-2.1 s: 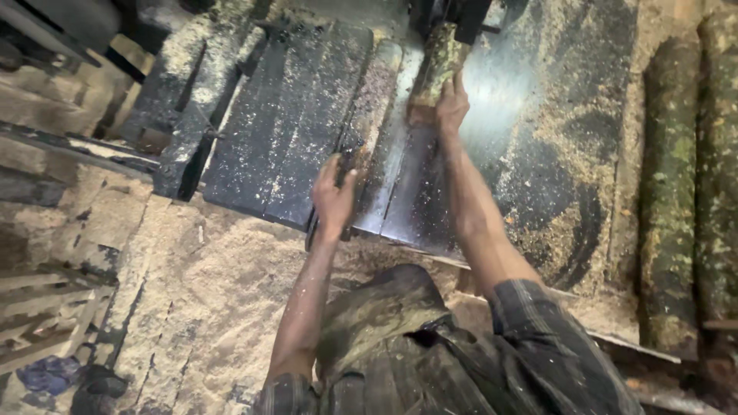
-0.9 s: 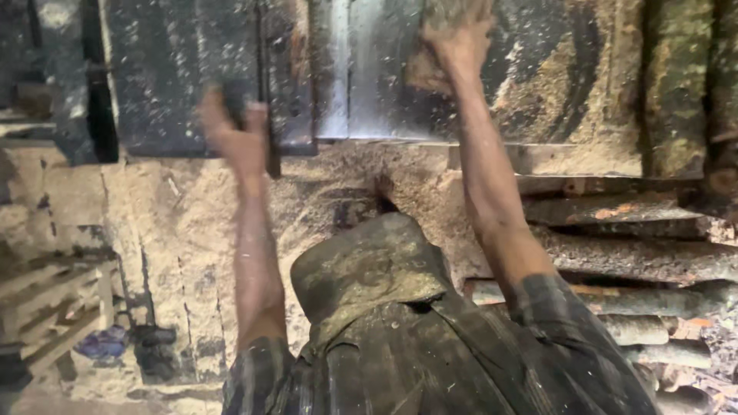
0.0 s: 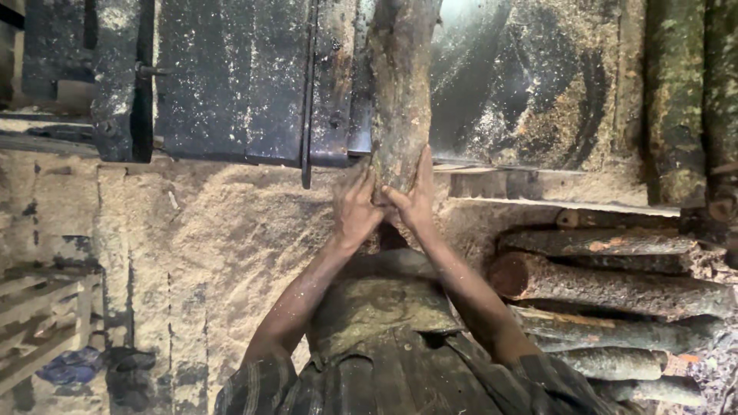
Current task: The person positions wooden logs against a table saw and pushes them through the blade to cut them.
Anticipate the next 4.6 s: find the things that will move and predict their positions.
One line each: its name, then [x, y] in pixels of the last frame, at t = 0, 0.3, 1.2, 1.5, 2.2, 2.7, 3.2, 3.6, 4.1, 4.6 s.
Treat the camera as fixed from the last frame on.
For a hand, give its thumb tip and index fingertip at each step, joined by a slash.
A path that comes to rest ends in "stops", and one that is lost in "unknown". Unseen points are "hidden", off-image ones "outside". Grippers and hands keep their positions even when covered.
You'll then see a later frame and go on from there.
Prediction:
short bark-covered log: [401, 92] [402, 63] outside outside outside outside [379, 87] [373, 47] [372, 25] outside
left hand: [389, 201]/[374, 165] [395, 182]/[374, 139] [403, 93]/[377, 39] [401, 75]/[370, 25] [381, 114]/[358, 83] [400, 241]/[392, 198] [392, 193]/[359, 161] [365, 146]/[347, 124] [352, 107]/[339, 90] [350, 53]/[340, 41]
right hand: [385, 190]/[427, 148] [394, 154]/[430, 117] [418, 39]/[436, 16] [419, 14]/outside outside [497, 11]/outside [357, 141]/[404, 103] [347, 106]/[399, 70] [365, 117]/[391, 95] [367, 66]/[389, 48]

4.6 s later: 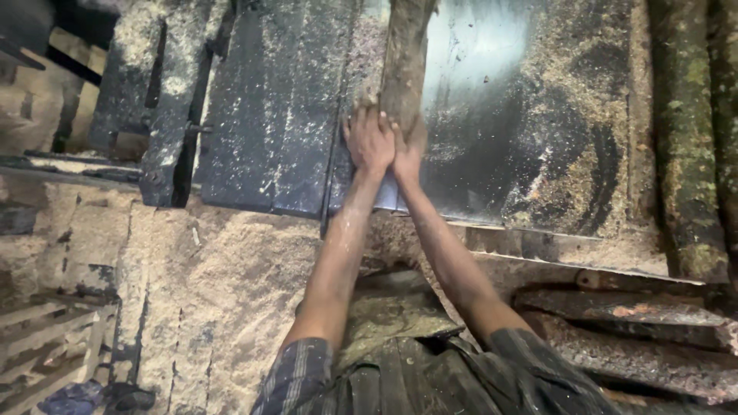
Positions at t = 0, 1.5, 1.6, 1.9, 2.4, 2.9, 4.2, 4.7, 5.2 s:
long thin mossy log: [687, 129] [585, 192] [555, 210] [492, 227] [414, 249] [414, 242] [426, 153] [432, 119] [441, 83]
left hand: [383, 115]/[375, 105] [503, 310]/[493, 246] [477, 322]/[464, 268] [455, 351]/[451, 305] outside/[410, 377] outside/[397, 359] [409, 328]/[414, 292] [417, 273]/[416, 249] [433, 209]/[421, 194]
right hand: [396, 127]/[417, 114] [506, 315]/[491, 293] [504, 293]/[482, 282] [462, 317]/[460, 296] outside/[434, 352] [388, 397]/[419, 339] [397, 301]/[437, 250] [407, 249]/[441, 197] [423, 189]/[457, 140]

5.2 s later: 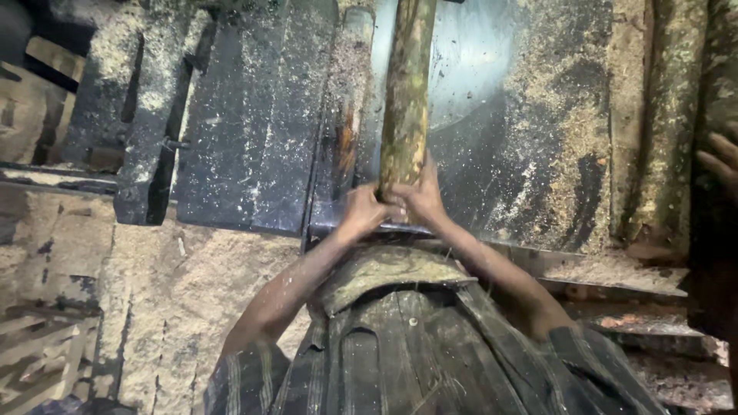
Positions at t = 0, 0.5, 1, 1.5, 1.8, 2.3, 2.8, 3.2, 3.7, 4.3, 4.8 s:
long thin mossy log: [408, 92] [412, 60] [417, 24] [417, 24] [466, 144] [386, 250] [387, 221] [397, 188] [399, 131] [403, 94] [416, 58]
left hand: [402, 212]/[392, 199] [396, 146]/[368, 119] [306, 160]/[281, 136] [308, 154]/[287, 135] [387, 233]/[367, 201] [370, 359]/[363, 334] [369, 331]/[360, 300] [380, 312]/[358, 277] [389, 237]/[368, 207] [398, 166]/[383, 137] [400, 134]/[394, 117]
right hand: [392, 193]/[424, 147] [427, 83]/[423, 86] [449, 17]/[448, 18] [509, 85]/[507, 77] [431, 191]/[481, 153] [360, 398]/[400, 341] [362, 365]/[400, 313] [367, 340]/[407, 290] [380, 263]/[415, 221] [389, 189]/[420, 148] [414, 93]/[427, 65]

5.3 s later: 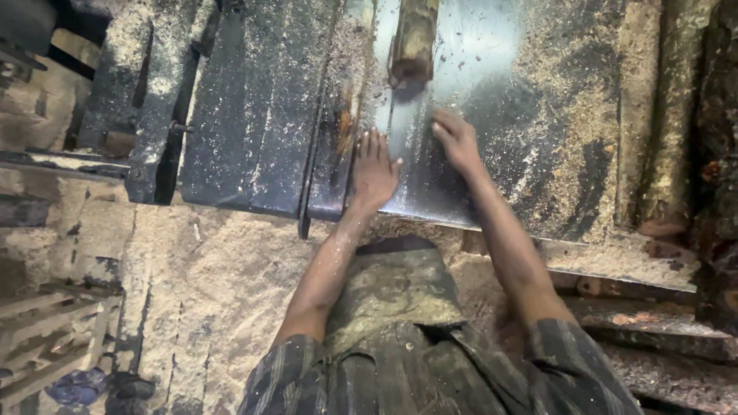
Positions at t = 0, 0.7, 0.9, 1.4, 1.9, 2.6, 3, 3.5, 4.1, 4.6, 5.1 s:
long thin mossy log: [414, 38] [465, 90] [445, 149] [355, 209] [372, 163] [391, 72] [407, 79] [425, 67] hidden hidden hidden
thick log with orange cut end: [717, 173] [717, 173] [717, 173] [717, 173] [717, 173] [717, 173] [717, 173] [717, 173] [655, 146] [521, 114] [442, 197]
left hand: [400, 157]/[378, 132] [389, 296]/[370, 277] [387, 304]/[370, 270] [350, 389]/[332, 342] [367, 345]/[349, 294] [376, 225]/[361, 192] [381, 174]/[372, 156] [400, 168]/[388, 141] [455, 176]/[445, 147] [524, 172]/[480, 132] [380, 266]/[400, 267]
right hand: [437, 128]/[437, 113] [456, 107]/[485, 82] [426, 190]/[459, 155] [323, 346]/[366, 288] [343, 297]/[384, 243] [393, 227]/[401, 165] [402, 183]/[434, 141] outside [640, 238]/[698, 211] [563, 179]/[530, 174] [473, 310]/[479, 269]

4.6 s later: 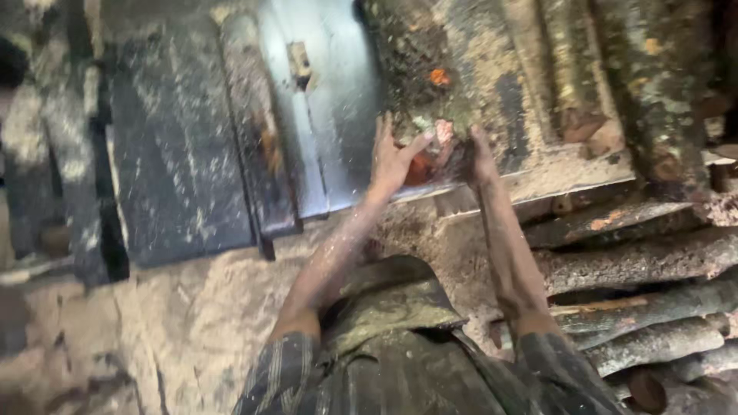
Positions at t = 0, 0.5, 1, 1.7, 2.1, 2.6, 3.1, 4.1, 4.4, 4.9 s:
thick log with orange cut end: [420, 81] [385, 176] [373, 219] [344, 171] [333, 140] [308, 106] [294, 84] [278, 42] [282, 25] outside
left hand: [431, 137]/[384, 112] [347, 267]/[368, 260] [346, 320]/[357, 305] [350, 301]/[335, 259] [342, 259]/[329, 229] [320, 218]/[314, 195] [305, 179]/[305, 164] [293, 114]/[273, 106] [260, 214]/[237, 215] [228, 233]/[242, 246]
right hand: [477, 127]/[449, 132] [437, 276]/[435, 236] [404, 352]/[416, 276] [384, 294]/[397, 225] [371, 255]/[389, 188] [349, 212]/[366, 149] [337, 173]/[356, 113] [321, 89]/[323, 43] [321, 56]/[316, 16] outside

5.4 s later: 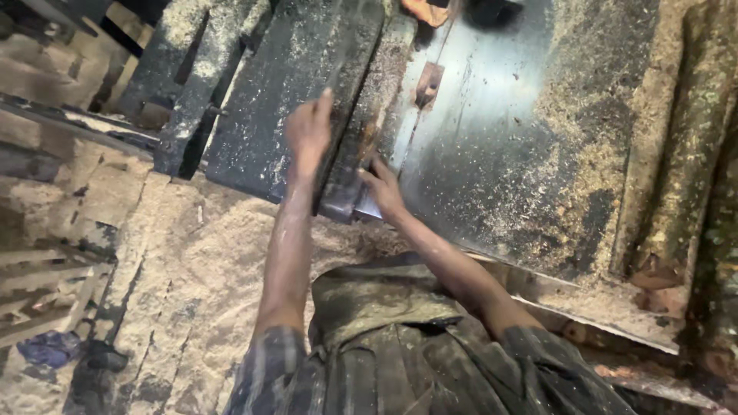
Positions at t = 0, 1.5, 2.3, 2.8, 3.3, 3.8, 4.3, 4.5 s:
thick log with orange cut end: [427, 12] [420, 237] [428, 201] [439, 161] [445, 127] [450, 112] [456, 85] [457, 78]
dark metal saw guide plate: [343, 98] [307, 95] stops
left hand: [325, 94]/[326, 116] [375, 298]/[395, 299] [380, 263]/[387, 250] [387, 223]/[389, 215] [390, 175]/[395, 169] [390, 141]/[403, 154] [365, 136]/[362, 122] [332, 164]/[323, 146]
right hand: [366, 174]/[371, 154] [395, 351]/[439, 306] [413, 298]/[446, 270] [426, 255]/[459, 228] [441, 209]/[470, 184] [460, 164]/[480, 147] [476, 107]/[491, 92] [479, 87]/[494, 73]

